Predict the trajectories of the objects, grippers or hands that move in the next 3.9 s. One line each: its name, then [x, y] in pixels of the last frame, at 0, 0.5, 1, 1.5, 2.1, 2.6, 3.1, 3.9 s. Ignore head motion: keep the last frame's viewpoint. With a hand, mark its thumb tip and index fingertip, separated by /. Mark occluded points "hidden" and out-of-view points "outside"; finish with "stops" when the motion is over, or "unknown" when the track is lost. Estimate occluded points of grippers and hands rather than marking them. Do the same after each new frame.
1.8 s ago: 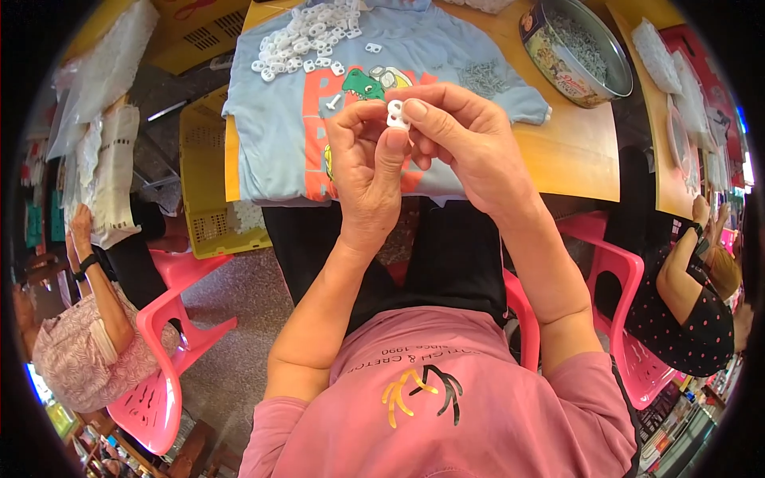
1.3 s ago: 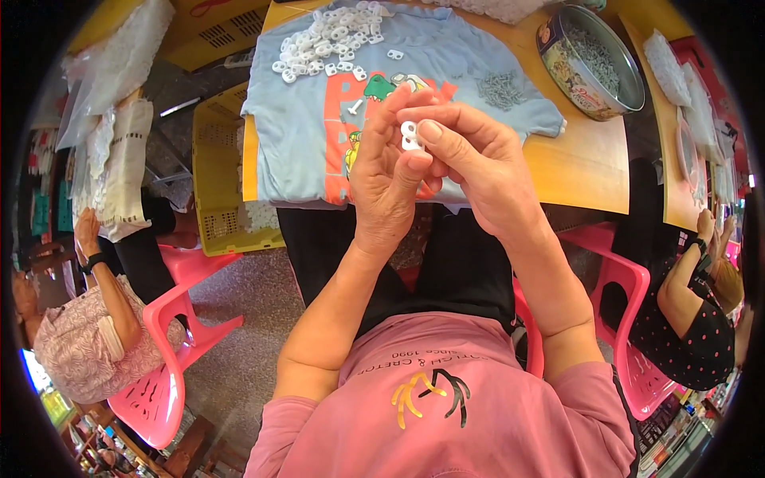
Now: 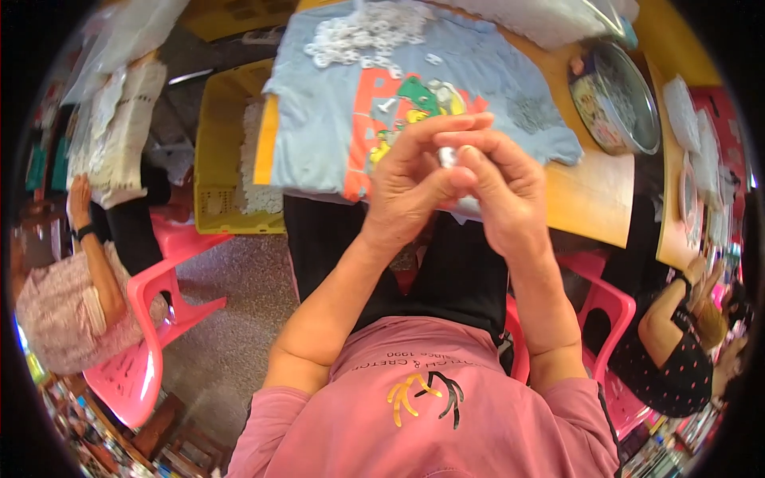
white plastic two-piece cord lock: [447, 157] [205, 121] hidden hidden hidden hidden hidden hidden
white plastic two-hole piece: [394, 71] [394, 71] [402, 73] [433, 94] [479, 129] [481, 135] [488, 153] [484, 149]
left hand: [473, 183]/[464, 115] [466, 144]/[458, 97] [463, 146]/[469, 110] [459, 143]/[460, 117] [465, 138]/[465, 127] [467, 140]/[467, 135] [478, 155]/[477, 147] [475, 157]/[472, 148]
right hand: [470, 147]/[447, 136] outside [412, 62]/[420, 57] [431, 64]/[429, 58] [489, 117]/[472, 109] [489, 126]/[478, 104] [521, 131]/[521, 111] [519, 112]/[520, 102]

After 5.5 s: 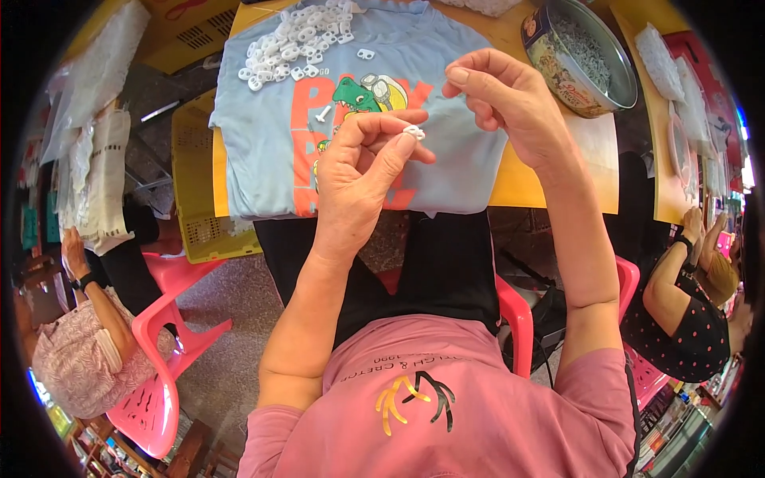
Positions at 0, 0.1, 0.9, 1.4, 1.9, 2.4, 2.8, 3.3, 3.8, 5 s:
right hand: [456, 74]/[452, 80] [456, 80]/[452, 85] [431, 115]/[427, 117] [432, 116]/[428, 120] [437, 114]/[432, 119] [424, 121]/[423, 121] [426, 122]/[422, 118] [428, 126]/[416, 120] [426, 123]/[416, 117] [420, 127]/[415, 125]

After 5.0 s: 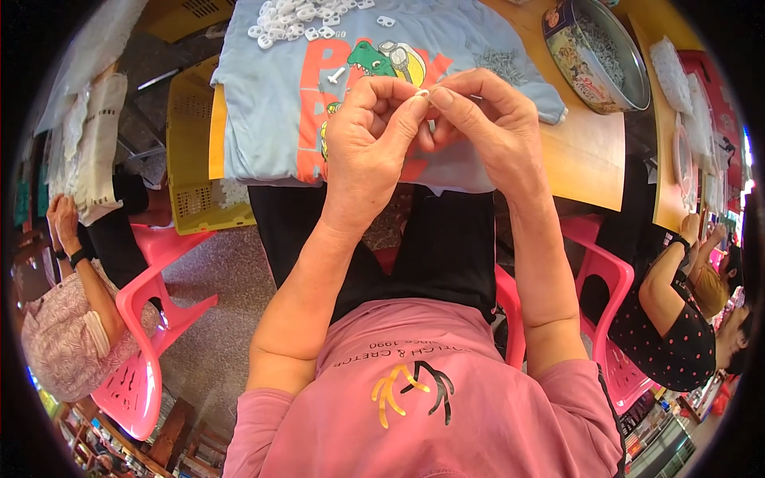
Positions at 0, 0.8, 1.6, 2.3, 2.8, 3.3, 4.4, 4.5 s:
left hand: [423, 101]/[419, 96] [427, 99]/[423, 94] [428, 100]/[426, 97] [427, 102]/[424, 100] [425, 98]/[424, 95] [429, 97]/[429, 107] [423, 100]/[423, 111] [423, 100]/[423, 112]
right hand: [441, 96]/[435, 95] [452, 91]/[436, 92] [447, 93]/[438, 95] [446, 96]/[439, 99] [455, 100]/[447, 98] [453, 97]/[452, 97] [456, 109]/[458, 110] [458, 109]/[460, 109]

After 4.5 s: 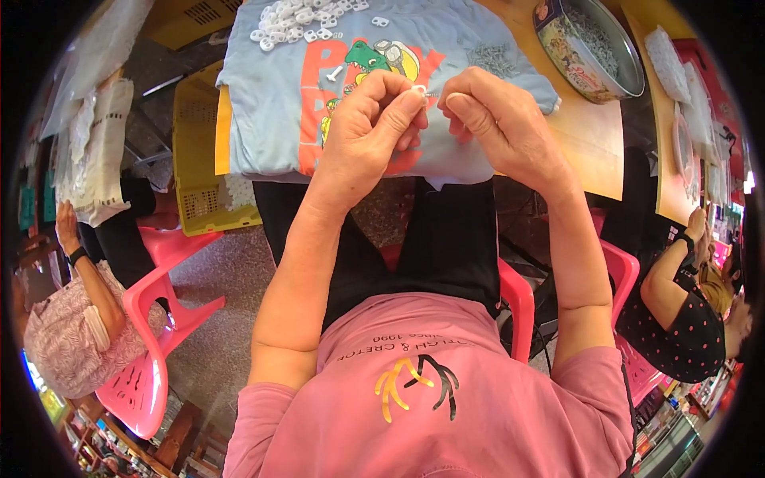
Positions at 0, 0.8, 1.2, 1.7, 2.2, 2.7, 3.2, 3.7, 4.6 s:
white plastic two-hole piece: [420, 90] [429, 99] [422, 98] [430, 99] [430, 99] [423, 95] [416, 92] [406, 87] [403, 82]
white plastic two-hole piece: hidden hidden hidden hidden hidden [383, 1] [396, 11] [423, 68] [441, 74]
left hand: [416, 94]/[418, 106] [427, 106]/[425, 113] stops
right hand: [451, 102]/[453, 102] [443, 106]/[453, 110] [410, 6]/[403, 3] [389, 4]/outside outside outside [401, 12]/[397, 7] [441, 65]/[430, 61] [455, 74]/[440, 63]

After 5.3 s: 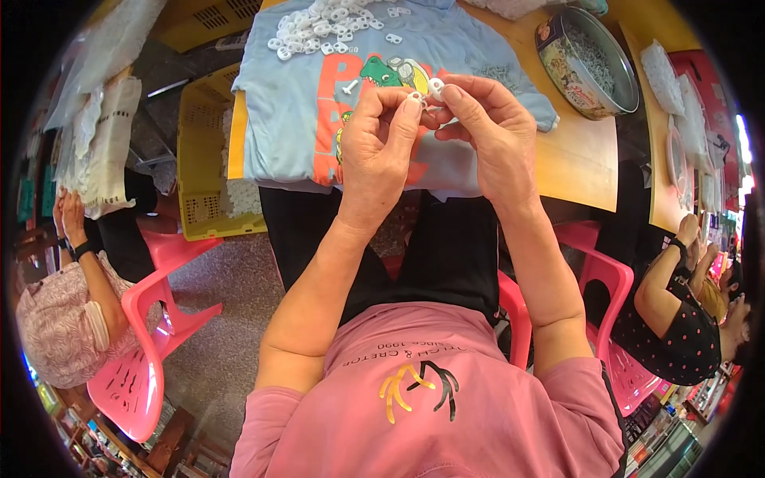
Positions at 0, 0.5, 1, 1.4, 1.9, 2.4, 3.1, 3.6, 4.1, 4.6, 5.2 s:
white plastic two-hole piece: [416, 98] [417, 99] [414, 97] [413, 99] [422, 107] [416, 123] [409, 127] [413, 135] [233, 55] hidden hidden
white plastic two-hole piece: [436, 86] [435, 87] [424, 91] [419, 91] [423, 94] [415, 110] [409, 118] [413, 132] [232, 54] hidden hidden
white plastic two-hole piece: [393, 38] [393, 38] [393, 38] [393, 38] [393, 38] [393, 38] [393, 38] [393, 38] [394, 39] [395, 40] [422, 49]
left hand: [414, 103]/[418, 103] [416, 106]/[420, 105] [414, 104]/[418, 103] [412, 104]/[413, 104] [427, 114]/[416, 109] [428, 134]/[409, 82] [433, 137]/[434, 99] [436, 148]/[435, 111] [435, 121]/[416, 72] [438, 124]/[445, 96] [417, 111]/[426, 91]
right hand: [453, 91]/[442, 79] [450, 92]/[443, 79] [439, 95]/[436, 82] [431, 98]/[429, 86] [447, 91]/[430, 86] [440, 106]/[416, 96] [435, 117]/[417, 111] [433, 132]/[418, 121] [309, 26]/[299, 33] [403, 34]/[411, 28] [433, 43]/[420, 40]

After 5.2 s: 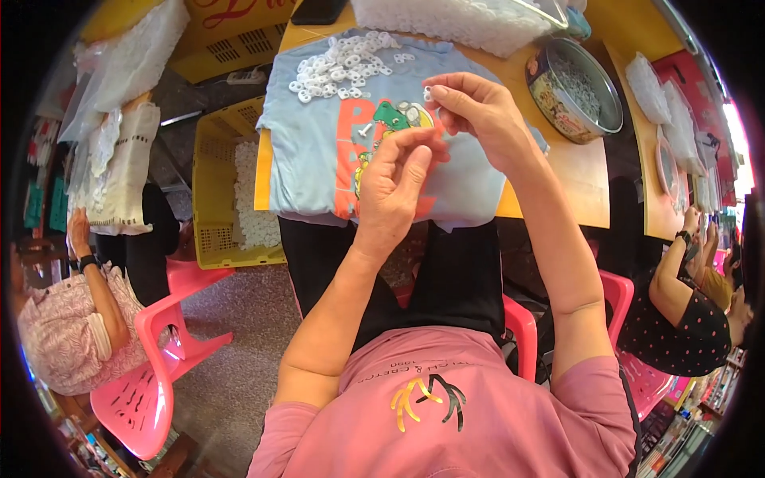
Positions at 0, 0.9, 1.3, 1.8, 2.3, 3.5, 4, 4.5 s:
white plastic two-hole piece: [428, 94] [433, 141] [433, 146] [438, 153] [441, 155] [434, 146] stops
left hand: [426, 151]/[433, 133] [434, 151]/[427, 141] [432, 153]/[427, 144] [433, 159]/[429, 150] [435, 161]/[433, 153] [426, 149]/[427, 142] stops
right hand: [438, 89]/[426, 85] [444, 140]/[431, 131] [446, 148]/[434, 138] [466, 142]/[467, 132] [465, 122]/[469, 118] [440, 135]/[437, 133] [452, 127]/[445, 137] [442, 134]/[443, 142]

